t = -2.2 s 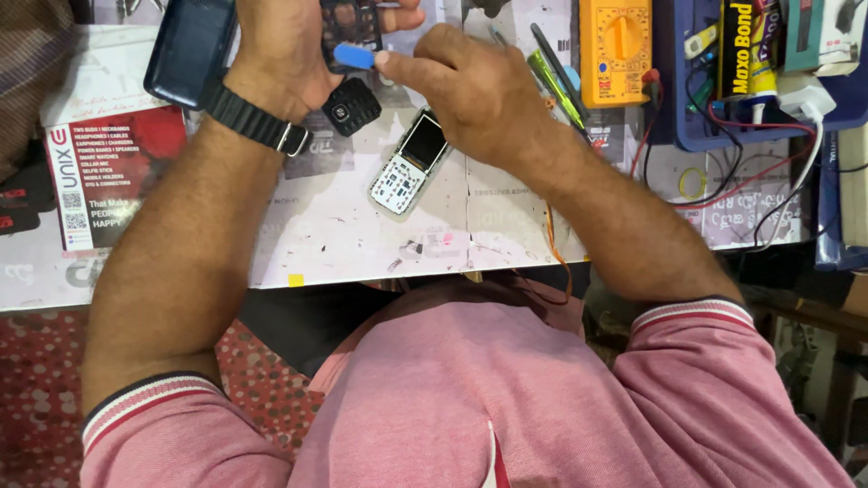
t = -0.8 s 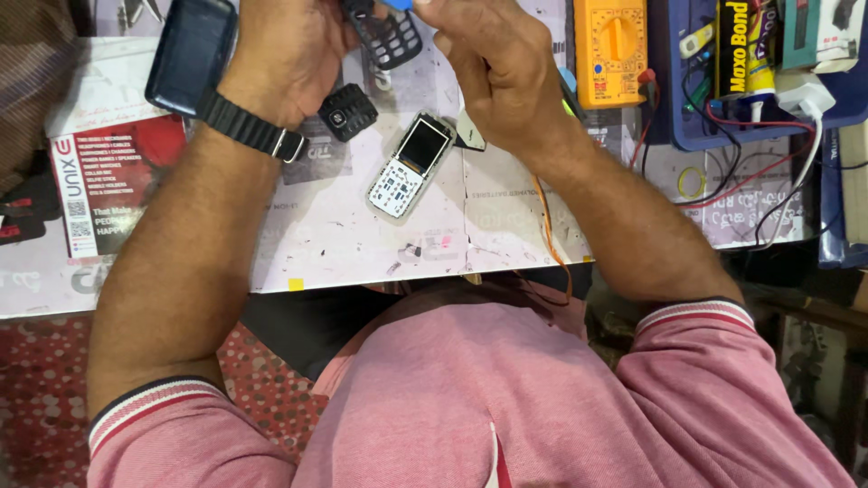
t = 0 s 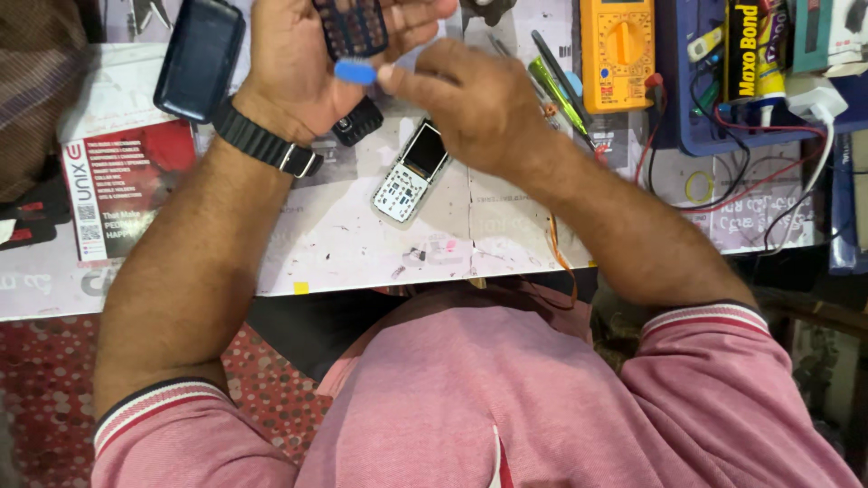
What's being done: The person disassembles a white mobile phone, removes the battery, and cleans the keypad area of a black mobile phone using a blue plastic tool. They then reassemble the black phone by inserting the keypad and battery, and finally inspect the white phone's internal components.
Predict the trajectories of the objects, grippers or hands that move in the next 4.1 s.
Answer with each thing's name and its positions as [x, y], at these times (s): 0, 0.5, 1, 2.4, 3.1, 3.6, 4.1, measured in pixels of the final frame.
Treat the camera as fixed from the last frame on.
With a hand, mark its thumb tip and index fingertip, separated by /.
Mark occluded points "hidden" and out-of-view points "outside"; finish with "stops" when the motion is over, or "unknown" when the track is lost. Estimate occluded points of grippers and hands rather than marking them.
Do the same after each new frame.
black phone front housing: [351, 24] [363, 18] [394, 3] outside outside [416, 5] [416, 5]
black rubber keypad with white underside: [359, 122] [359, 122] [359, 122] [359, 122] [359, 122] [345, 100] [342, 111]
blue plastic brush: [358, 72] outside outside hidden hidden hidden hidden
left hand: outside outside [413, 38]/[442, 23] outside unknown
right hand: [421, 73]/[393, 58] [471, 19]/outside [497, 2]/outside outside unknown

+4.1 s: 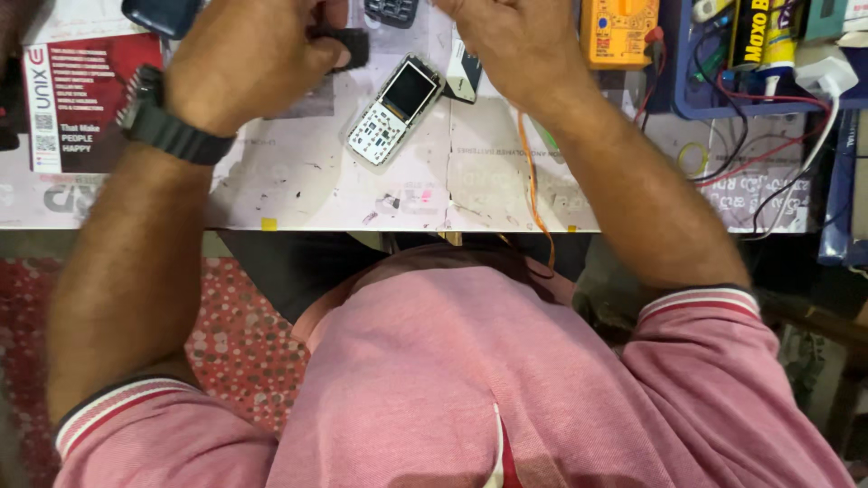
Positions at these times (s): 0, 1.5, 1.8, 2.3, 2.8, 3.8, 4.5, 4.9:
black rubber keypad with white underside: [345, 49] outside outside outside outside outside outside outside
blue plastic brush: hidden outside [430, 24] [431, 8] outside outside outside outside
left hand: [339, 55]/[330, 30] [396, 33]/outside [401, 31]/outside [402, 31]/outside [404, 26]/outside [385, 6]/outside outside outside
right hand: outside/[458, 7] [514, 11]/outside [487, 26]/[471, 7] [491, 17]/outside [508, 4]/outside [484, 6]/outside [471, 15]/outside [474, 17]/outside

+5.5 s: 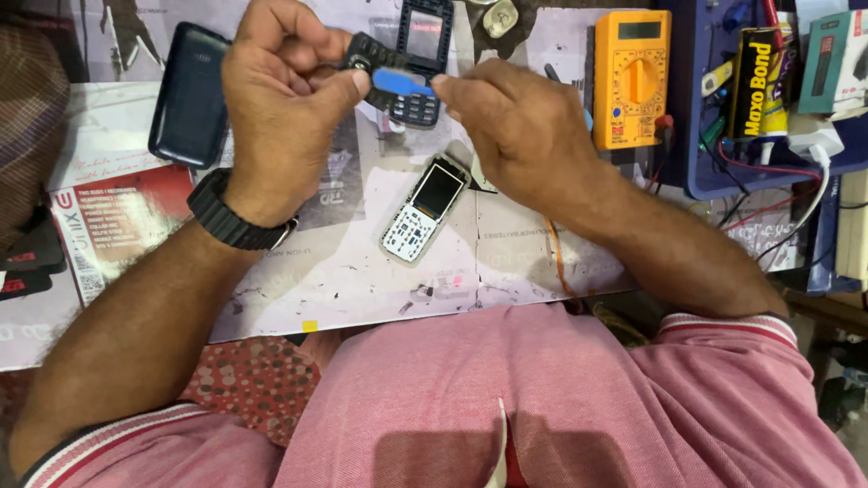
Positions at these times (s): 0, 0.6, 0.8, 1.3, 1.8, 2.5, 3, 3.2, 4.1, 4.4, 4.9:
black rubber keypad with white underside: [377, 70] [373, 68] [384, 81] [376, 78] [367, 71] [359, 70] [364, 64] [365, 70] [360, 65] [366, 60] [363, 52]
blue plastic brush: [401, 84] [401, 68] [398, 60] [410, 33] [409, 57] [415, 74] [413, 60] [398, 51] [404, 61] [408, 56] [395, 62]
left hand: [363, 77]/[328, 39] [371, 77]/[372, 50] [376, 86]/[385, 55] [376, 76]/[378, 64] [370, 64]/[369, 58] [364, 62]/[365, 52] [368, 60]/[368, 52] [367, 63]/[367, 53] [361, 59]/[364, 50] [348, 56]/[368, 47] [344, 51]/[366, 44]
right hand: [458, 108]/[442, 83] [461, 87]/[452, 71] [464, 83]/[450, 61] [467, 68]/[457, 45] [467, 81]/[457, 56] [468, 95]/[459, 82] [476, 84]/[463, 64] [457, 80]/[445, 53] [463, 86]/[447, 61] [464, 79]/[456, 60] [457, 79]/[440, 59]

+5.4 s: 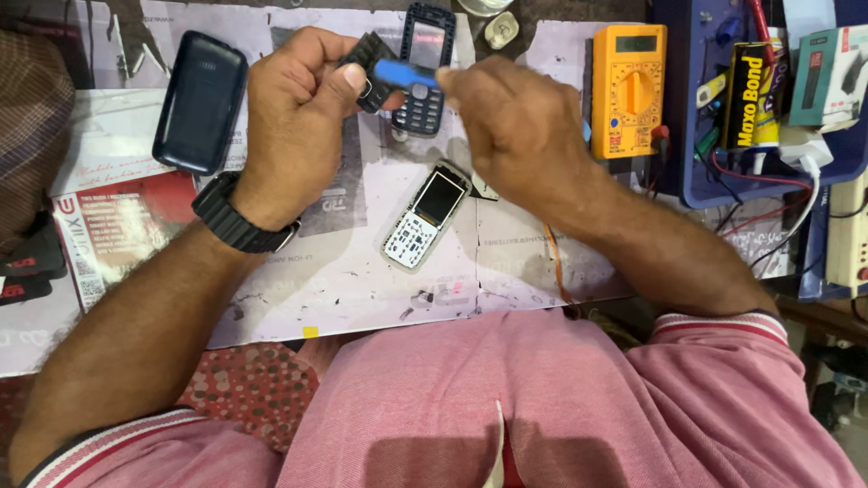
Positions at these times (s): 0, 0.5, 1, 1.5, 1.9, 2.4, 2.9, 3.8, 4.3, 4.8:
black phone front housing: [423, 65] [423, 65] [423, 65] [423, 65] [423, 65] [423, 65] [409, 78] [382, 102] [405, 87] [397, 80]
black rubber keypad with white underside: [373, 72] [375, 75] [378, 82] [361, 68] [378, 86] [421, 139] [473, 89] [431, 141] [422, 137] [426, 121]
blue plastic brush: [403, 75] [396, 72] [412, 52] [422, 96] [520, 68] [605, 151] stops
left hand: [359, 71]/[377, 65] [360, 70]/[379, 62] [362, 74]/[381, 66] [350, 61]/[365, 49] [378, 102]/[380, 96] [412, 142]/[414, 156] [427, 107]/[369, 55] [386, 86]/[394, 74] [390, 77]/[415, 47] [371, 79]/[408, 36]
right hand: [465, 98]/[446, 72] [453, 91]/[442, 74] [462, 86]/[459, 66] [475, 124]/[472, 102] [561, 97]/[564, 92] [452, 165]/[449, 119] [491, 86]/[515, 98] [484, 139]/[481, 122] [451, 125]/[450, 113] [448, 118]/[455, 95]

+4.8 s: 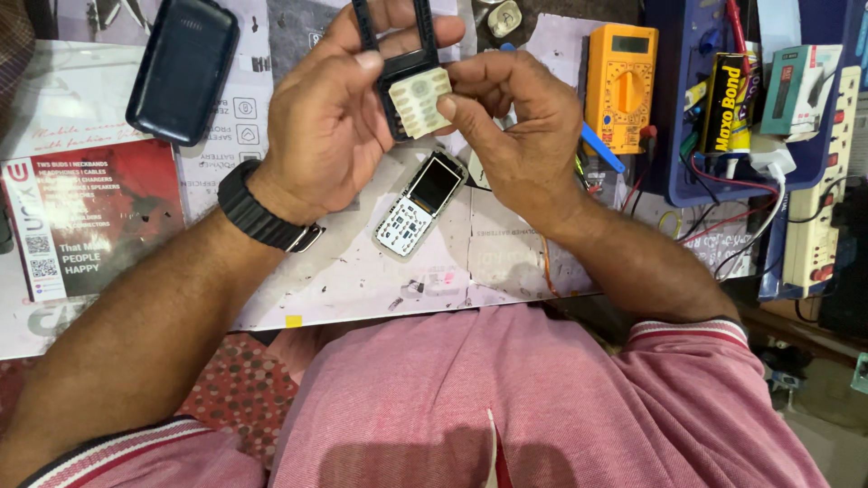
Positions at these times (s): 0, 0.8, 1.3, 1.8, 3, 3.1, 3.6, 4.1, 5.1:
black phone front housing: [401, 57] [404, 48] [403, 48] [400, 52] [411, 55] [411, 57] [402, 53] [415, 64] [426, 65]
left hand: [366, 52]/[410, 7] [376, 52]/[402, 13] [393, 77]/[405, 8] [404, 94]/[410, 14] [416, 107]/[404, 55] [418, 108]/[404, 60] [414, 96]/[415, 68] [401, 84]/[423, 71] [416, 112]/[422, 78]
right hand: [445, 102]/[454, 77] [443, 92]/[456, 65] [433, 93]/[447, 71] [432, 95]/[444, 63] [439, 96]/[451, 68] [432, 110]/[456, 51] [430, 110]/[452, 68] [432, 105]/[453, 94] [435, 95]/[457, 83]

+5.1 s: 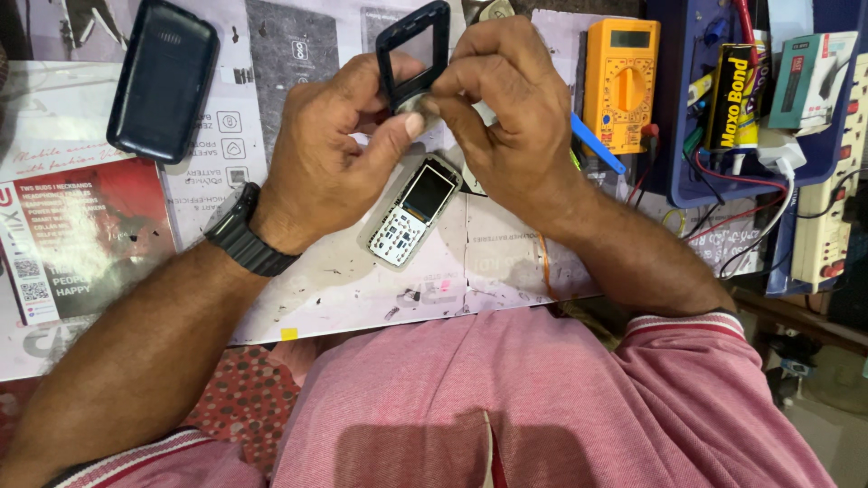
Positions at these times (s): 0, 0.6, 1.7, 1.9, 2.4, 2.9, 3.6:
black phone front housing: [412, 65] [405, 72] [405, 49] [405, 51] [407, 50] [406, 48] [396, 58]
black rubber keypad with white underside: [418, 108] [416, 128] [404, 90] [404, 93] [406, 93] [403, 91] [398, 103]
left hand: [405, 112]/[410, 75] [408, 96]/[396, 93] [402, 95]/[392, 59] [401, 94]/[392, 58] [400, 96]/[393, 62] [400, 106]/[391, 61] [390, 82]/[375, 99]
right hand: [424, 93]/[447, 81] [427, 106]/[435, 105] [415, 127]/[406, 68] [415, 131]/[400, 68] [422, 127]/[405, 73] [413, 128]/[398, 60] [412, 111]/[403, 85]

